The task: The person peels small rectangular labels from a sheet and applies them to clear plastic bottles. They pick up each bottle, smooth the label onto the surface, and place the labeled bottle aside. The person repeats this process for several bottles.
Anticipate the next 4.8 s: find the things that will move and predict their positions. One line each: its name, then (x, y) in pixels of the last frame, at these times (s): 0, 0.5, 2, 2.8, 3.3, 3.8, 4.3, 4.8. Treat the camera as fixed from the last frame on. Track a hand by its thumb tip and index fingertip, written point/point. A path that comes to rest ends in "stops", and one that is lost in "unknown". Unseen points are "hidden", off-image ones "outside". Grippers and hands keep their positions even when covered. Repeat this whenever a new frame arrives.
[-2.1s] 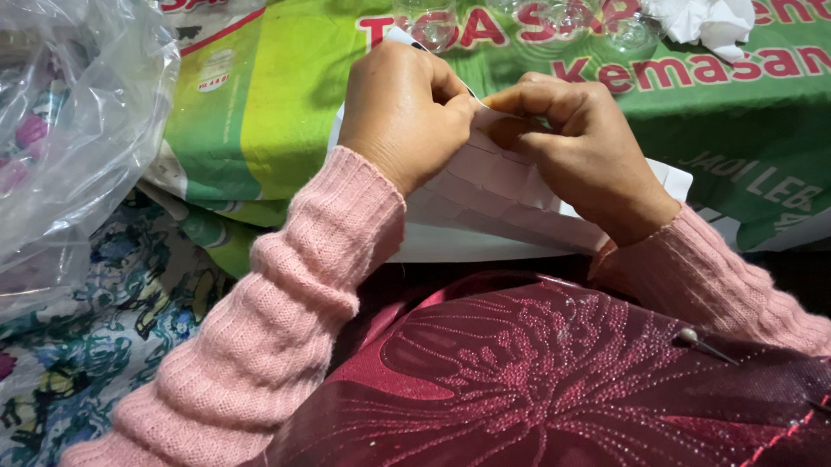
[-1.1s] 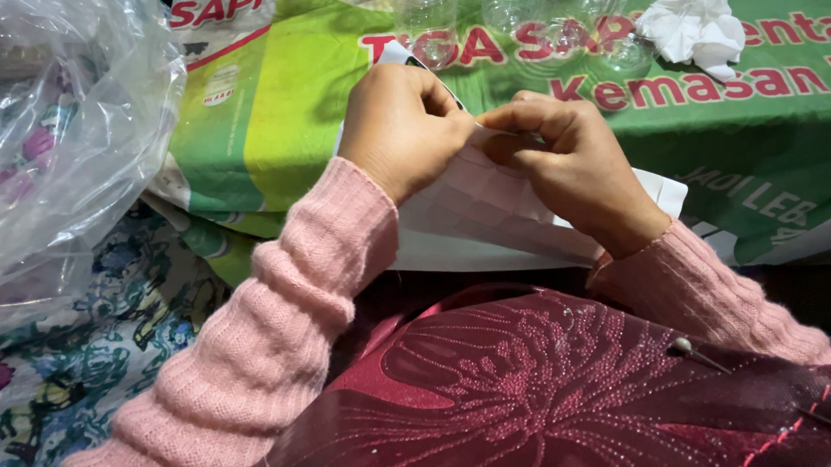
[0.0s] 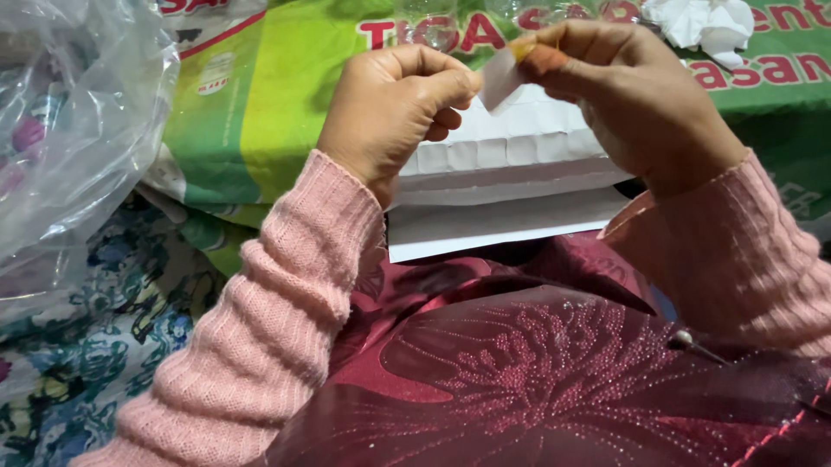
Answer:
small black and yellow label: (500, 78) (516, 81) (489, 46) (499, 63) (495, 85) (549, 55) outside outside
clear plastic bottle: (426, 21) (426, 21) (426, 21) (426, 21) (426, 21) (457, 16) (473, 48) (519, 113)
left hand: (470, 79)/(469, 87) (484, 80)/(483, 82) (461, 15)/(462, 62) (495, 63)/(489, 75) (480, 77)/(476, 92) (470, 2)/(453, 9) outside (492, 58)/(497, 59)
right hand: (543, 53)/(520, 55) (555, 68)/(538, 73) (489, 105)/(499, 83) (537, 63)/(523, 61) (515, 85)/(512, 85) (559, 62)/(560, 67) outside (552, 38)/outside

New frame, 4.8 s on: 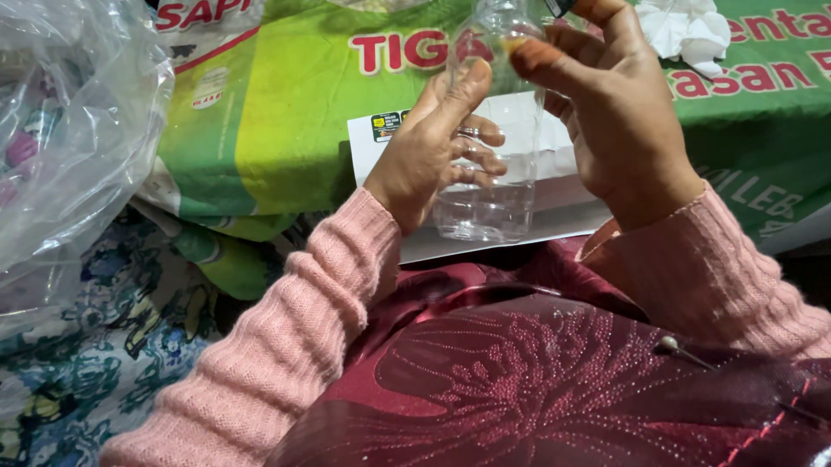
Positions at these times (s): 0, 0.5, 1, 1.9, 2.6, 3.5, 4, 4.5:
small black and yellow label: (558, 6) (536, 14) (517, 43) (507, 55) (528, 10) (464, 68) (459, 71) (460, 76)
clear plastic bottle: (493, 130) (468, 126) (416, 120) (457, 132) (435, 115) (441, 126) stops
left hand: (476, 70)/(483, 69) (440, 61)/(453, 69) (416, 57)/(450, 45) (449, 65)/(496, 48) (437, 50)/(430, 39) (411, 37)/(431, 30) (412, 30)/(431, 25) (419, 41)/(429, 33)
right hand: (533, 50)/outside (567, 41)/(552, 22) (546, 57)/(527, 51) (538, 76)/(521, 71) (574, 38)/(552, 45) (509, 78)/(489, 81) (501, 80)/(485, 83) (501, 84)/(485, 90)

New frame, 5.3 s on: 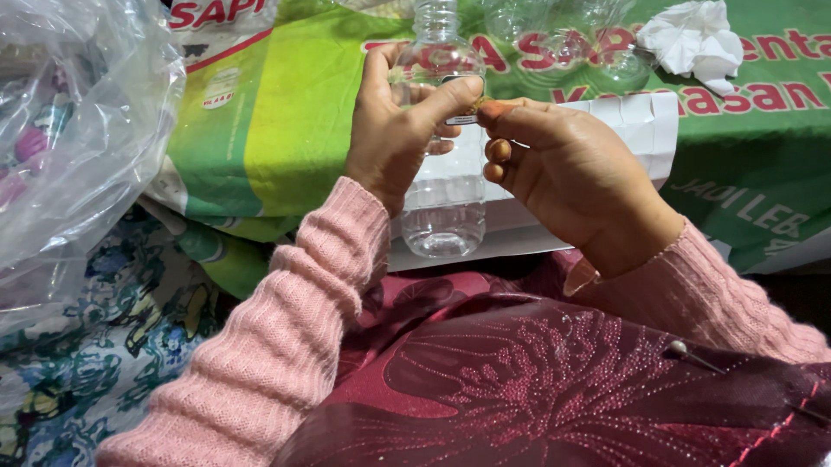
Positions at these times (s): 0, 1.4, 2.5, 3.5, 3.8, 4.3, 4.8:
white label sheet: (506, 195) (506, 195) (499, 157) (430, 197) (426, 258) stops
clear plastic bottle: (441, 143) (324, 50) outside outside stops
large clear plastic bag: (78, 149) (78, 149) (78, 149) (78, 149) (78, 149) outside outside
left hand: (472, 84)/(424, 48) (349, 26)/outside (278, 12)/outside (267, 150)/(229, 127) (81, 84)/outside (121, 138)/(97, 133) (41, 107)/outside
right hand: (500, 107)/(483, 111) (412, 106)/(425, 52) (392, 93)/(409, 73) (339, 122)/(332, 126) (281, 110)/(271, 110) (151, 129)/(141, 124) (140, 127)/(131, 111)

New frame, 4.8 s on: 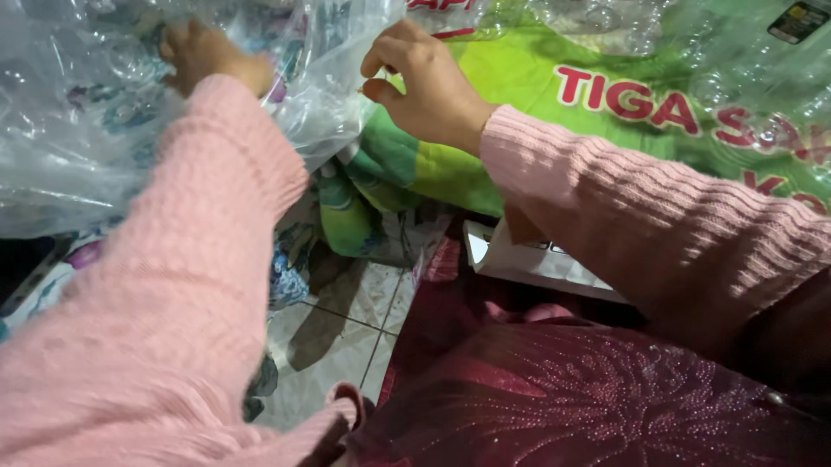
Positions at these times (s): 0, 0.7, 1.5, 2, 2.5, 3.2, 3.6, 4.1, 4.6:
large clear plastic bag: (162, 104) (205, 110) (150, 105) (243, 105) stops
clear plastic bottle: hidden hidden hidden (209, 15) (193, 78) (514, 64) (503, 9) (487, 8) (485, 46)
clear plastic bottle: hidden hidden hidden (277, 4) (292, 43) (618, 17) (595, 1) outside (552, 48)
left hand: (260, 49)/(196, 21) (228, 97)/(232, 92) (222, 22)/outside (228, 50)/outside (233, 76)/(234, 70) (503, 118)/(472, 35) (506, 86)/(455, 21) (506, 97)/(431, 36) (545, 196)/(510, 157)
right hand: (370, 89)/(373, 75) (344, 75)/(342, 57) (276, 2)/outside (265, 44)/outside (301, 40)/(291, 48) (557, 114)/(565, 38) (524, 100)/(580, 36) (510, 102)/(589, 34) (558, 144)/(588, 84)

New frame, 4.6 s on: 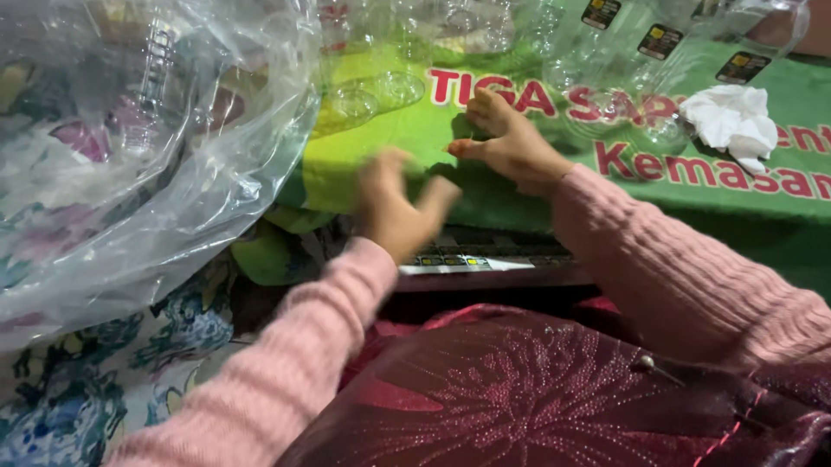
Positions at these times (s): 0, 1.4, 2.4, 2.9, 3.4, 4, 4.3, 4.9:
white label sheet: (487, 263) (546, 206) (547, 228) (543, 245) (543, 251) (532, 244) stops
small black and yellow label: hidden (541, 187) (541, 187) (541, 187) (541, 187) (541, 187) (529, 166) (526, 152)
left hand: (442, 202)/(404, 169) (446, 122)/(452, 126) (500, 150)/(510, 156) (498, 163)/(503, 173) (506, 170)/(512, 175) (495, 155)/(498, 161) (493, 149)/(491, 139) (518, 159)/(507, 162)
right hand: (450, 150)/(473, 90) (611, 165)/(593, 141) (553, 166)/(540, 146) (555, 177)/(540, 160) (552, 183)/(537, 166) (548, 184)/(528, 177) (538, 168)/(524, 165) (529, 171)/(517, 162)

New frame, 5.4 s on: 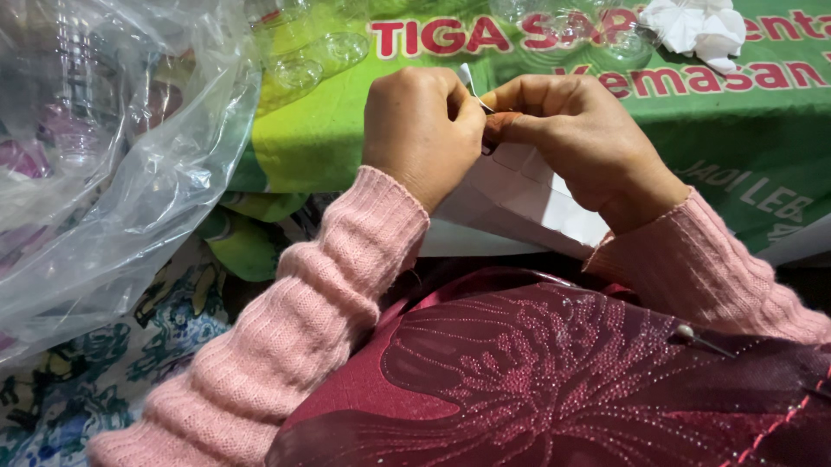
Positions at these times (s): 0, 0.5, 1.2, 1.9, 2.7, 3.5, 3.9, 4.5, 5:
white label sheet: (506, 197) (506, 197) (506, 198) (507, 200) (506, 202) (500, 201) (500, 202) (489, 190) (537, 182)
small black and yellow label: (476, 101) (476, 101) (474, 101) (475, 102) (473, 105) (469, 104) (467, 105) (451, 106) (450, 10)
left hand: (471, 94)/(467, 112) (474, 98)/(469, 109) (480, 105)/(466, 119) (470, 106)/(465, 117) (468, 108)/(462, 118) (460, 108)/(459, 118) (465, 110)/(457, 120) (440, 91)/(443, 104) (407, 21)/(414, 26)
right hand: (489, 122)/(474, 116) (489, 122)/(477, 116) (492, 122)/(478, 116) (490, 124)/(475, 118) (486, 127)/(471, 123) (484, 131)/(470, 125) (484, 130)/(470, 123) (497, 121)/(479, 110) (479, 100)/(463, 86)

